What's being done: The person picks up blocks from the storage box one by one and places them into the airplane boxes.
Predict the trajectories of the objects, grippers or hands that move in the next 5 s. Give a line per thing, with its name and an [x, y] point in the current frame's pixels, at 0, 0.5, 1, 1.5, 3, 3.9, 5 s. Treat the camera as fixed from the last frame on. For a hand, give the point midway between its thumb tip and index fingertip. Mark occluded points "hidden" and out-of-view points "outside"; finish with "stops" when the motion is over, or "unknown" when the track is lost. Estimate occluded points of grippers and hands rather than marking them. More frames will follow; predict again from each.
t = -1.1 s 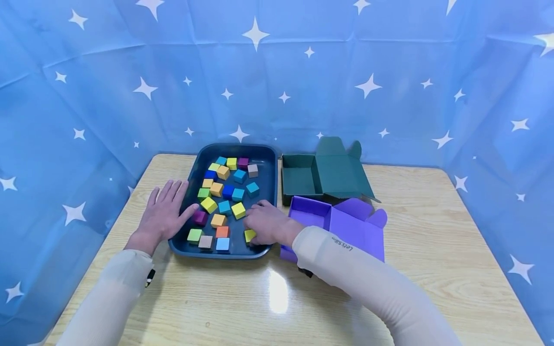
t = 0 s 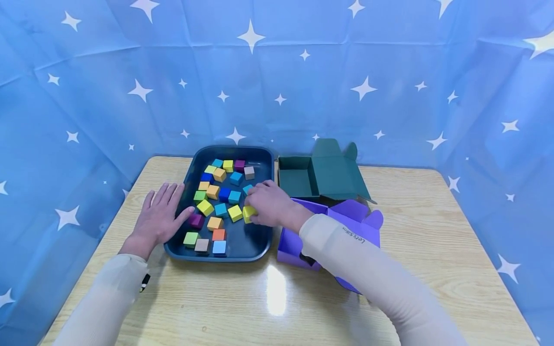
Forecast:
yellow block: [248, 214] [269, 186] [291, 175] [292, 169] [282, 169] stops
right hand: [254, 214] [276, 187] [297, 175] [298, 170] [291, 169] [260, 181] [252, 190]

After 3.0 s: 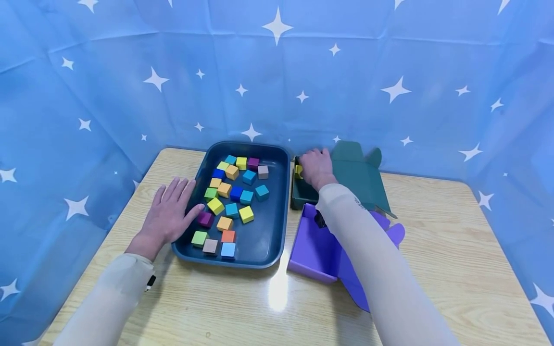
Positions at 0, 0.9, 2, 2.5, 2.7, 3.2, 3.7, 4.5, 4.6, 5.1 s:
teal block: [261, 191] [261, 191] [260, 192] [260, 185] [262, 175] [287, 160] [308, 159] [310, 171] stops
right hand: [308, 171] [275, 183] [266, 191] [269, 183] [271, 177] [295, 161] [315, 161] [321, 170] stops

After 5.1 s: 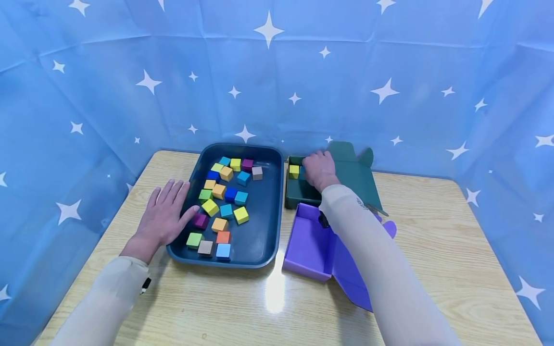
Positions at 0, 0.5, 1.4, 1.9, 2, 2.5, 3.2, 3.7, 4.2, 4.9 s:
yellow block: [241, 215] [241, 215] [241, 215] [243, 214] [243, 214] [244, 212] [267, 183] [302, 168] [316, 168] [314, 172]
right hand: [312, 172] [305, 164] [249, 210] [246, 215] [246, 215] [248, 212] [270, 184] [305, 168] [320, 168] [321, 173]

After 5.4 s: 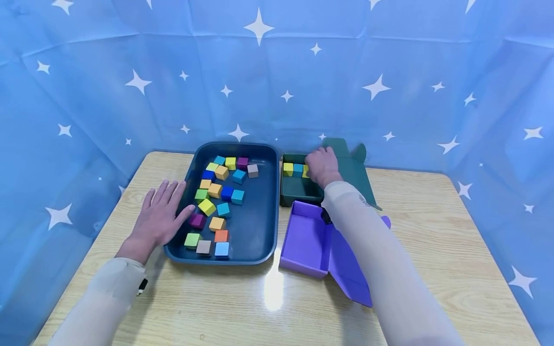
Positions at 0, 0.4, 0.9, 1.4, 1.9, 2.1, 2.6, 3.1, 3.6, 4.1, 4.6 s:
teal block: [237, 197] [237, 197] [237, 197] [237, 197] [236, 197] [235, 197] [236, 198] [239, 190] [258, 172] [288, 161] [293, 170]
right hand: [315, 172] [306, 165] [276, 167] [251, 187] [245, 199] [246, 200] [246, 197] [249, 192] [270, 174] [299, 165] [305, 175]

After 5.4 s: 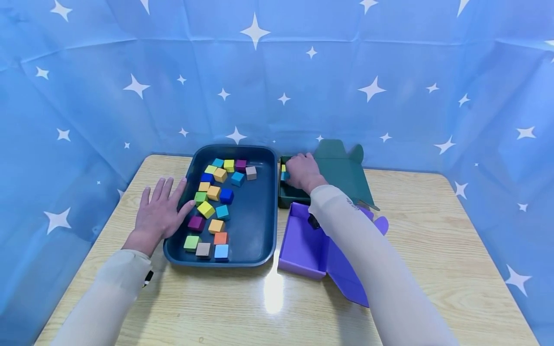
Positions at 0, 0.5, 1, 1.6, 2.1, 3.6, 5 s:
teal block: [222, 212] [222, 212] [222, 212] [222, 212] [222, 212] [222, 208] [291, 166]
right hand: [297, 179] [295, 179] [293, 175] [257, 185] [231, 207] [232, 207] [301, 170]

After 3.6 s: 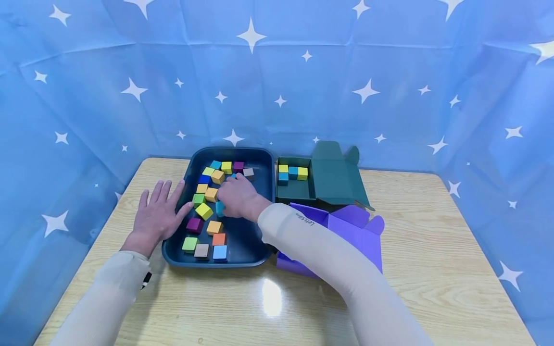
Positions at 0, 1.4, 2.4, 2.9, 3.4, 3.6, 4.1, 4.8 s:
teal block: [220, 209] [287, 167] [292, 177] stops
right hand: [230, 207] [298, 171] [303, 179] [302, 178] [286, 172] [270, 181] [230, 211] [219, 227]

